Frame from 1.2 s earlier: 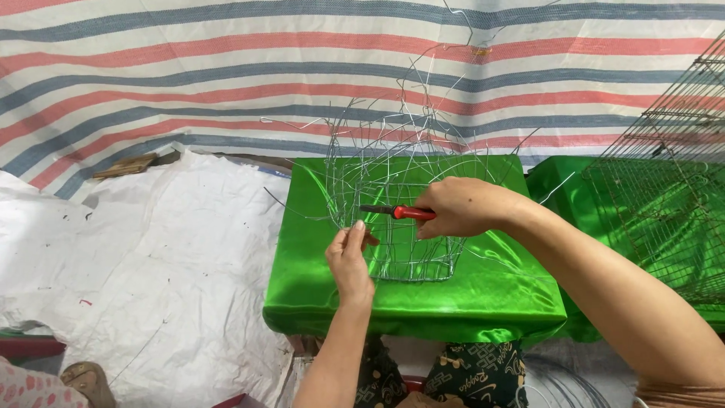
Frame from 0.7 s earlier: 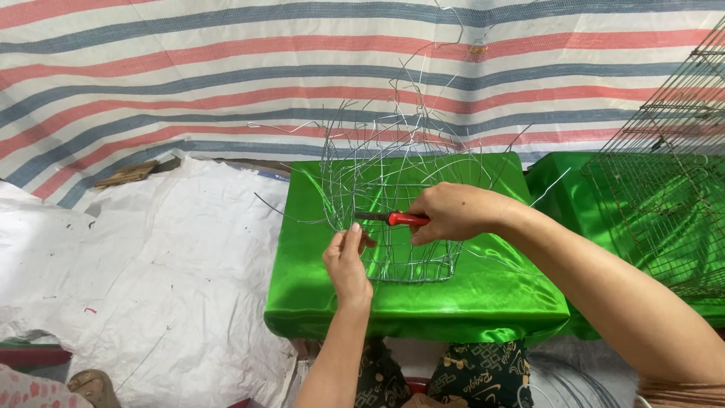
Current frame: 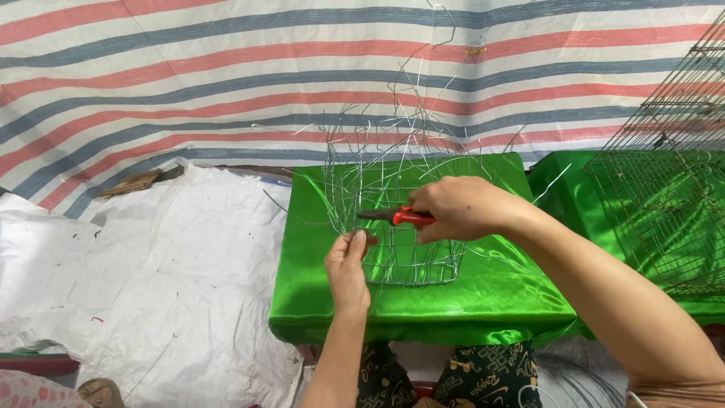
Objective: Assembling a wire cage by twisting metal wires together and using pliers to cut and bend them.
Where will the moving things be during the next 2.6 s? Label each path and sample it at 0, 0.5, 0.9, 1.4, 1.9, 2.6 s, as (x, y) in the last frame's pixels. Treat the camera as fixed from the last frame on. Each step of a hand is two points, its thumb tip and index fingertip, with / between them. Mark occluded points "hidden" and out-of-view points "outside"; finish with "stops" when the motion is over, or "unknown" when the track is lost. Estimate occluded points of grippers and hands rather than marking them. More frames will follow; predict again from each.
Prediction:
red-handled pliers: (399, 215) (453, 296) (476, 285) (487, 274) (500, 278) (500, 278)
left hand: (364, 235)/(368, 236) (364, 265)/(356, 250) (354, 299)/(351, 290) (370, 301)/(373, 294) (379, 281)/(377, 270) (385, 249)/(376, 224)
right hand: (420, 242)/(423, 231) (470, 330)/(456, 304) (489, 298)/(480, 284) (489, 292)/(491, 274) (479, 293)/(478, 284) (383, 274)/(389, 246)

